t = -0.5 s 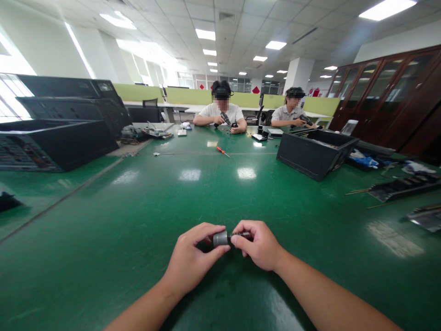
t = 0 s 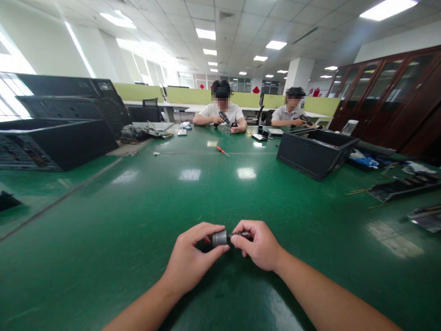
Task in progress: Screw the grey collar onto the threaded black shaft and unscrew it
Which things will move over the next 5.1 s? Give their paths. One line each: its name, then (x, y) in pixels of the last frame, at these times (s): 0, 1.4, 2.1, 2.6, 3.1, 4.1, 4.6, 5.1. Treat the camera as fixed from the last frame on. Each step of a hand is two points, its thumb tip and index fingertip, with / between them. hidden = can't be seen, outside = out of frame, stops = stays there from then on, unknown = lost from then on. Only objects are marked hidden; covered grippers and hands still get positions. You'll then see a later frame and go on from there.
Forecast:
right hand: (231, 239)/(234, 242) (231, 238)/(234, 241) (232, 238)/(235, 241) (232, 238)/(235, 240) (232, 236)/(235, 239) (234, 232)/(235, 235) stops

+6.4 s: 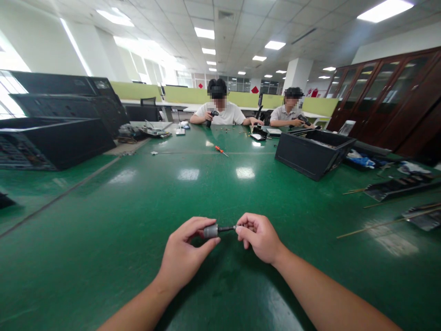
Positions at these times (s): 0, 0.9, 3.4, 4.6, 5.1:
grey collar with threaded black shaft: (212, 231) (212, 230) (242, 235) hidden hidden
left hand: (217, 237)/(216, 225) (217, 237)/(216, 224) (250, 241)/(253, 232) unknown
right hand: (236, 229)/(238, 231) (238, 228)/(240, 230) (247, 236)/(238, 240) (233, 233)/(223, 240) (233, 235)/(224, 240)

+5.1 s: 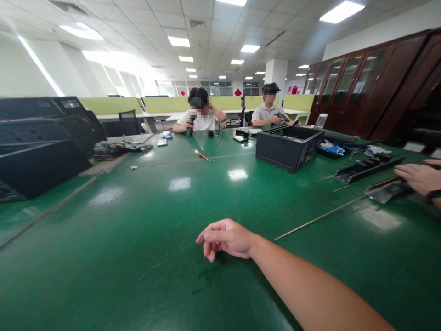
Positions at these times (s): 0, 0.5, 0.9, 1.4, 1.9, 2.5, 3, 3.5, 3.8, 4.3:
grey collar with threaded black shaft: hidden (176, 252) (197, 242) stops
right hand: (204, 237)/(200, 244) (213, 246)/(206, 228) (213, 249)/(206, 229) (209, 246)/(210, 240) (209, 246)/(214, 243) stops

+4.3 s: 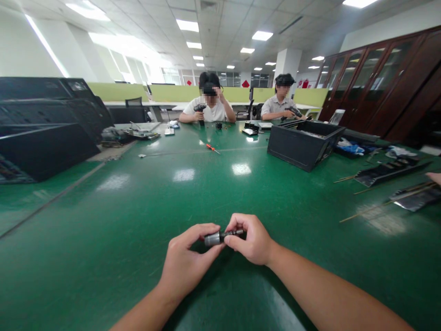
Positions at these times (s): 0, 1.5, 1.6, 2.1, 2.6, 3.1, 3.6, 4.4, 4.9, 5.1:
grey collar with threaded black shaft: (214, 239) (211, 237) (210, 237) (209, 236) (209, 235) (209, 235) (207, 235) (205, 233) stops
left hand: (221, 241)/(219, 232) (217, 239)/(216, 230) (216, 238)/(215, 230) (215, 237)/(214, 230) (215, 237)/(214, 229) (215, 236)/(213, 229) (213, 236)/(211, 228) stops
right hand: (226, 240)/(230, 238) (227, 238)/(231, 237) (228, 238)/(231, 236) (227, 238)/(232, 236) (228, 238)/(231, 235) (228, 236)/(232, 235) (229, 234)/(233, 233) stops

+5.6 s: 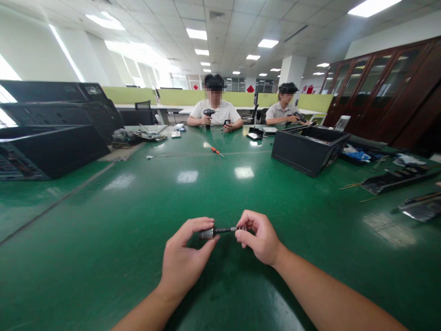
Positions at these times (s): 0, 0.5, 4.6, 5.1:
right hand: (235, 233)/(240, 233) (235, 235)/(239, 234) (222, 227)/(220, 227) (233, 244)/(227, 214)

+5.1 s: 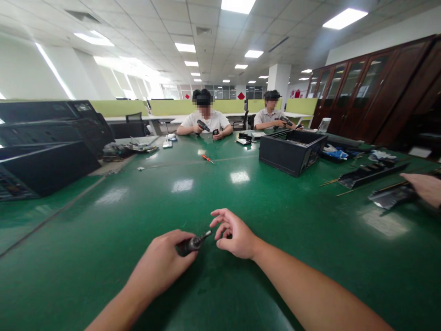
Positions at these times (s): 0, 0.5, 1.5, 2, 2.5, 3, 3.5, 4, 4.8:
grey collar with threaded black shaft: (193, 245) (203, 236) (206, 238) (206, 238) (208, 237) stops
left hand: (191, 250)/(194, 247) (207, 240)/(209, 232) (209, 243)/(212, 232) (207, 242)/(210, 231) (209, 243)/(210, 230) (208, 241)/(209, 228) stops
right hand: (217, 245)/(212, 218) (212, 239)/(208, 233) (214, 240)/(214, 238) (215, 240)/(215, 238) (216, 238)/(217, 236) stops

